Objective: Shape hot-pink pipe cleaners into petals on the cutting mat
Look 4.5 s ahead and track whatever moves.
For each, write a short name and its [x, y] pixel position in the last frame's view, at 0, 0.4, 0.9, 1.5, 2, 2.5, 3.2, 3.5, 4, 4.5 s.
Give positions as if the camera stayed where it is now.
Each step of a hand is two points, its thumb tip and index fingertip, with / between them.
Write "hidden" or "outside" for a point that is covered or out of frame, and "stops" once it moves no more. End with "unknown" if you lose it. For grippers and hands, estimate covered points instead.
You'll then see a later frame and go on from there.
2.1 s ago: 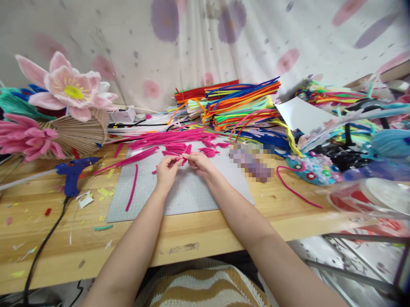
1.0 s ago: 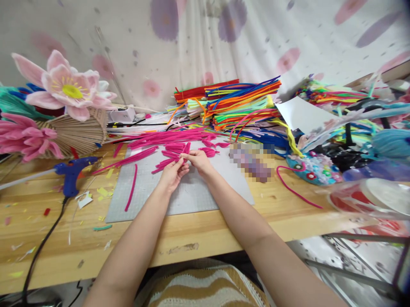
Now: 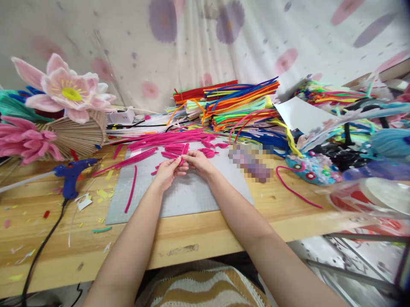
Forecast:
left hand: [184, 159]/[185, 161] [182, 154]/[179, 156] [187, 152]/[188, 155] [190, 159]/[186, 159] [186, 161]/[185, 162] [178, 156]/[177, 159] [187, 164]/[185, 167] [192, 168]/[187, 164] [187, 161]/[183, 161] [185, 160]/[185, 163]
right hand: [181, 155]/[186, 160] [181, 154]/[186, 157] [186, 148]/[189, 152] [182, 156]/[188, 159] [181, 156]/[186, 159] [178, 159]/[182, 161] [179, 160]/[186, 163] [179, 157]/[187, 161] stops

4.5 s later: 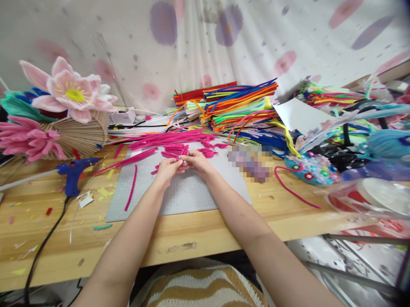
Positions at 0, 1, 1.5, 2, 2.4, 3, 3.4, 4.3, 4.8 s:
right hand: [180, 156]/[183, 159] [181, 154]/[185, 155] [180, 153]/[188, 156] [179, 155]/[186, 158] [178, 156]/[184, 158] [180, 157]/[181, 159] [179, 158]/[180, 160] [183, 150]/[190, 154] [184, 152]/[184, 152]

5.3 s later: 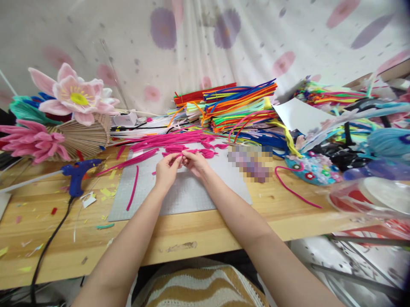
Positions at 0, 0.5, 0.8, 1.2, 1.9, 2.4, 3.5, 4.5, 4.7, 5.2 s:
left hand: [182, 157]/[182, 154] [179, 156]/[179, 155] [180, 156]/[179, 156] [180, 157]/[178, 157] [180, 154]/[175, 156] [179, 152]/[176, 157] [190, 166]/[188, 167] [183, 154]/[180, 158] [178, 152]/[175, 156] [177, 150]/[178, 152]
right hand: [182, 152]/[184, 154] [181, 154]/[183, 155] [180, 159]/[181, 160] [179, 158]/[180, 160] [177, 157]/[178, 161] [178, 157]/[177, 160] [180, 157]/[186, 160] [179, 163]/[184, 165] [177, 163]/[180, 166] [180, 155]/[183, 159]

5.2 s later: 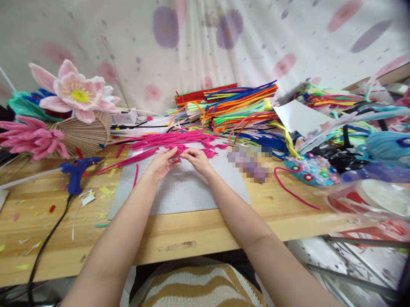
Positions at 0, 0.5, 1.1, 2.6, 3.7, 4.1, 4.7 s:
hot-pink pipe cleaner petal: [178, 155] [181, 154] [180, 156] [178, 157] [189, 159] [187, 157] [185, 157]
left hand: [178, 149]/[178, 151] [183, 146]/[182, 152] [188, 150]/[182, 155] [180, 150]/[171, 156] [189, 164]/[190, 169] [188, 152]/[188, 161] [185, 151]/[184, 160]
right hand: [180, 155]/[183, 159] [181, 154]/[181, 158] [179, 156]/[180, 161] [184, 159]/[186, 162] [188, 161]/[187, 157] [188, 153]/[190, 151] [180, 154]/[185, 156]

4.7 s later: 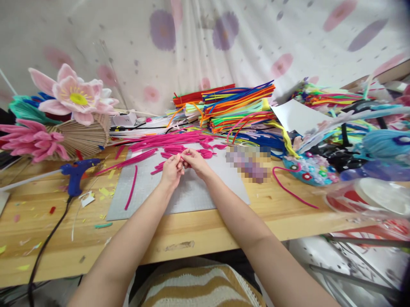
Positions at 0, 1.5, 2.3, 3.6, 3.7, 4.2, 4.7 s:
left hand: [183, 152]/[181, 160] [184, 154]/[182, 155] [183, 157]/[183, 156] [186, 156]/[186, 153] [185, 155]/[186, 152] [181, 155]/[184, 151] [186, 148]/[181, 149]
right hand: [178, 155]/[183, 157] [185, 155]/[186, 158] [185, 157]/[187, 159] [187, 156]/[187, 159] [186, 156]/[186, 158] [185, 157]/[185, 158] [180, 158]/[181, 161]

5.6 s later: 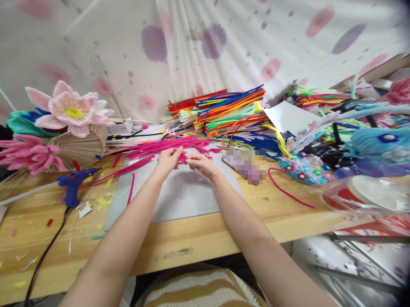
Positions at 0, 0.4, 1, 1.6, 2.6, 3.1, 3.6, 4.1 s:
left hand: [185, 146]/[187, 153] [185, 152]/[187, 155] [183, 150]/[185, 150] [187, 154]/[185, 149] [185, 168]/[186, 171] [188, 167]/[184, 174] [190, 166]/[183, 173] [188, 163]/[184, 169]

